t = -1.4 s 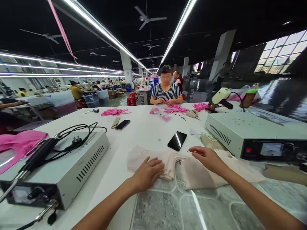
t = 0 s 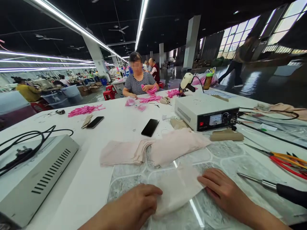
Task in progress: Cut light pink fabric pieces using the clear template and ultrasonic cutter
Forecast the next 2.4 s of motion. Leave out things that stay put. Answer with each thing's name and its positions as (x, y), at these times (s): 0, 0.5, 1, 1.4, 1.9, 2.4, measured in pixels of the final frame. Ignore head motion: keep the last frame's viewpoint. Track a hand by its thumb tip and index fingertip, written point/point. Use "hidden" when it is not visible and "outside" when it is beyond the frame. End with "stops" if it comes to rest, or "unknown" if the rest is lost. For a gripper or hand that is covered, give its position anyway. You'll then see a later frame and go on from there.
light pink fabric piece: (177, 188) (182, 190) (184, 188) (185, 192) (181, 193) (181, 192)
left hand: (152, 210)/(154, 221) (177, 210)/(183, 208) (193, 206)/(199, 198) (210, 213)/(215, 202) (209, 216)/(213, 199) (212, 219)/(214, 199)
right hand: (207, 181)/(198, 179) (226, 198)/(215, 183) (240, 193)/(228, 184) (252, 205)/(240, 191) (246, 204)/(231, 189) (245, 205)/(227, 188)

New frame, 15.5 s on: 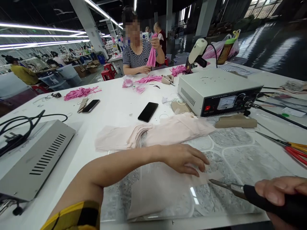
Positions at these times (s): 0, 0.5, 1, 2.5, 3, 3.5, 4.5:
light pink fabric piece: (166, 188) (184, 184) (196, 183) (197, 183) (198, 183) (196, 184) (194, 186)
black handheld ultrasonic cutter: hidden hidden outside hidden (272, 178) (266, 170) (256, 168)
left hand: (199, 179)/(199, 177) (199, 210)/(201, 190) (195, 203)/(199, 185) (189, 178)/(192, 175) (191, 178)/(194, 175) (191, 181)/(191, 176) (191, 182)/(192, 177)

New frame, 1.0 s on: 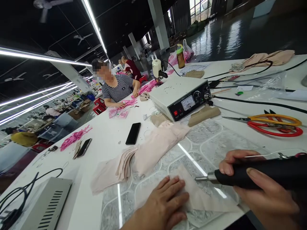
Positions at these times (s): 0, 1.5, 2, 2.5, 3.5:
black handheld ultrasonic cutter: (249, 176) hidden (226, 168) (217, 162) (213, 162)
left hand: (188, 220)/(188, 196) (179, 191)/(182, 187) (180, 192)/(183, 186) (182, 195)/(182, 189) (182, 195)/(183, 189)

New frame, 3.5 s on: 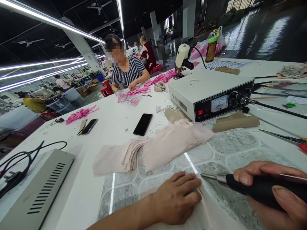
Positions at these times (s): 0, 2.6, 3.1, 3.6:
light pink fabric piece: (199, 211) (211, 215) stops
black handheld ultrasonic cutter: (261, 188) hidden outside (299, 202)
left hand: (195, 206)/(196, 199) (210, 216)/(213, 196) (215, 221)/(215, 197) (215, 223)/(214, 197)

